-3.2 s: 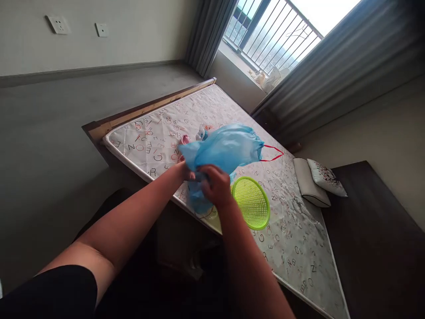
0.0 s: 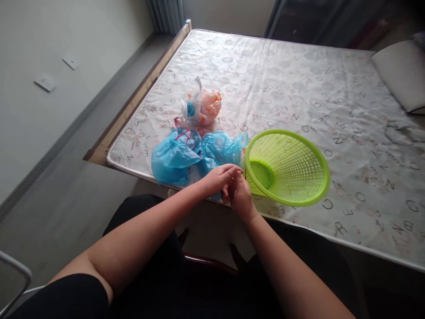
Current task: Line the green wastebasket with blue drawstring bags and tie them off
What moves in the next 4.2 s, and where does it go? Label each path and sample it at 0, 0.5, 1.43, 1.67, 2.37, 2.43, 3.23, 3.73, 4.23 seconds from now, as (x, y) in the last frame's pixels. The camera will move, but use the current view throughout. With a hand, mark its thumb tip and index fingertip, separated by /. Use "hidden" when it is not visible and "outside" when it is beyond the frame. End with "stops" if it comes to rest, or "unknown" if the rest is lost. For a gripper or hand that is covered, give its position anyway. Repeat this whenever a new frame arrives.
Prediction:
blue drawstring bag: (220, 152) (220, 152) (220, 152) (217, 158) (203, 146) (198, 144) (188, 139) (188, 144) (194, 239)
left hand: (239, 167)/(243, 173) (240, 183)/(252, 174) (228, 169)/(222, 164) (211, 166)/(206, 166) (184, 121)/(193, 121) (180, 119)/(189, 116) (180, 148)/(177, 144) (167, 143)/(168, 137) (165, 305)/(187, 267)
right hand: (239, 170)/(224, 183) (228, 177)/(209, 174) (217, 176)/(215, 170) (220, 180)/(221, 180) (221, 174)/(222, 169) (221, 173)/(222, 169) (219, 177)/(218, 175) (228, 181)/(223, 172) (236, 261)/(228, 240)

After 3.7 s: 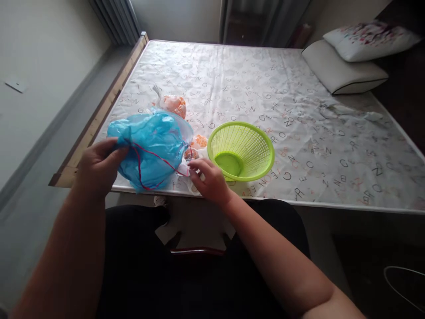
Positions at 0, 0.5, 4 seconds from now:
blue drawstring bag: (151, 148) (149, 239) (224, 161)
left hand: (129, 150)/(130, 145) (124, 260)/(146, 237) (203, 159)/(196, 153)
right hand: (189, 172)/(185, 165) (181, 222)/(176, 210) unknown

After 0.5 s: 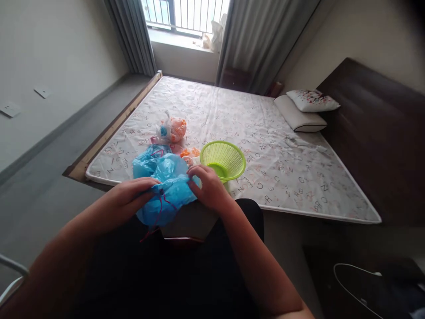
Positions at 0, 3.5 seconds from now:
blue drawstring bag: (167, 188) (211, 167)
left hand: (156, 193)/(164, 190) (197, 163)/(192, 159)

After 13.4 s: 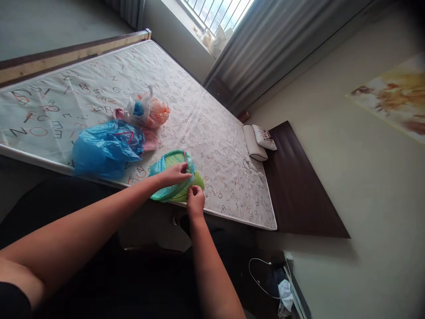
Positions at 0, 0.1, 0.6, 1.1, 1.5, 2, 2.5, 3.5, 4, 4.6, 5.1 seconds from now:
blue drawstring bag: (171, 173) (172, 171) (176, 176) (192, 174) (192, 188) (193, 169) (195, 182) (196, 178) (194, 176) (194, 181) (194, 183)
green mesh wastebasket: (178, 179) (179, 178) (173, 179) (187, 173) (192, 196) (190, 173) stops
left hand: (191, 176)/(187, 174) (193, 178)/(187, 176) (198, 178)/(198, 176) (188, 151)/(188, 139) (190, 149)/(194, 143) (181, 137)/(183, 129) (212, 153)/(216, 150) (206, 167)/(216, 166) (213, 171)/(216, 165) (214, 174)/(206, 182) (211, 169)/(212, 175)
right hand: (189, 187)/(190, 189) (191, 187)/(191, 189) (198, 179)/(198, 175) (231, 166)/(236, 163) (216, 155)/(221, 148) (249, 146)/(248, 144) (197, 161)/(199, 148) (246, 141)/(247, 145) (258, 143)/(262, 145) (212, 170)/(211, 167) (220, 168)/(219, 171)

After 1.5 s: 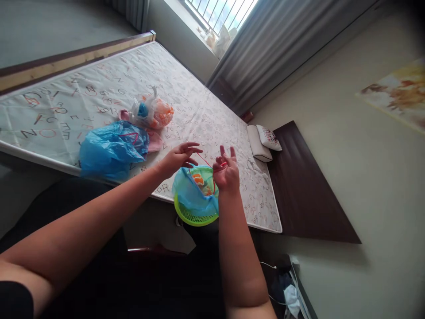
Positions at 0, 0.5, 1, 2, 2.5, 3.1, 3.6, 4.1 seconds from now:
blue drawstring bag: (196, 191) (197, 171) (200, 185) (200, 181) (198, 178) (198, 183) stops
green mesh wastebasket: (197, 198) (194, 176) stops
left hand: (194, 151)/(198, 145) (185, 139)/(187, 130) (217, 155)/(221, 152) (211, 169)/(220, 168) (217, 173)/(221, 167) (219, 176)/(210, 184) (216, 171)/(217, 177) (210, 168)/(211, 171)
right hand: (220, 156)/(226, 149) (254, 147)/(253, 145) (202, 163)/(203, 150) (252, 142)/(253, 147) (266, 145)/(269, 146) (216, 172)/(215, 169) (224, 170)/(224, 173) (209, 181)/(213, 186)

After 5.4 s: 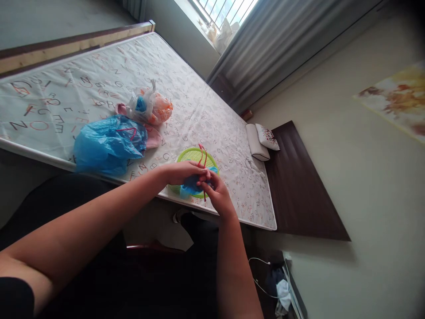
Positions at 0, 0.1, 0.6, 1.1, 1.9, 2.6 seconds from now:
blue drawstring bag: (194, 184) (193, 185) (195, 184) (200, 183) (205, 166) (188, 124)
green mesh wastebasket: (195, 174) (195, 174) (195, 174) (195, 174) (186, 177) (185, 175)
left hand: (210, 172)/(209, 177) (209, 174)/(206, 180) (205, 164)/(205, 172) unknown
right hand: (208, 181)/(207, 171) (202, 182)/(203, 176) (204, 179)/(204, 180) (233, 166)/(226, 172) (230, 151)/(230, 146) (210, 119)/(225, 106)

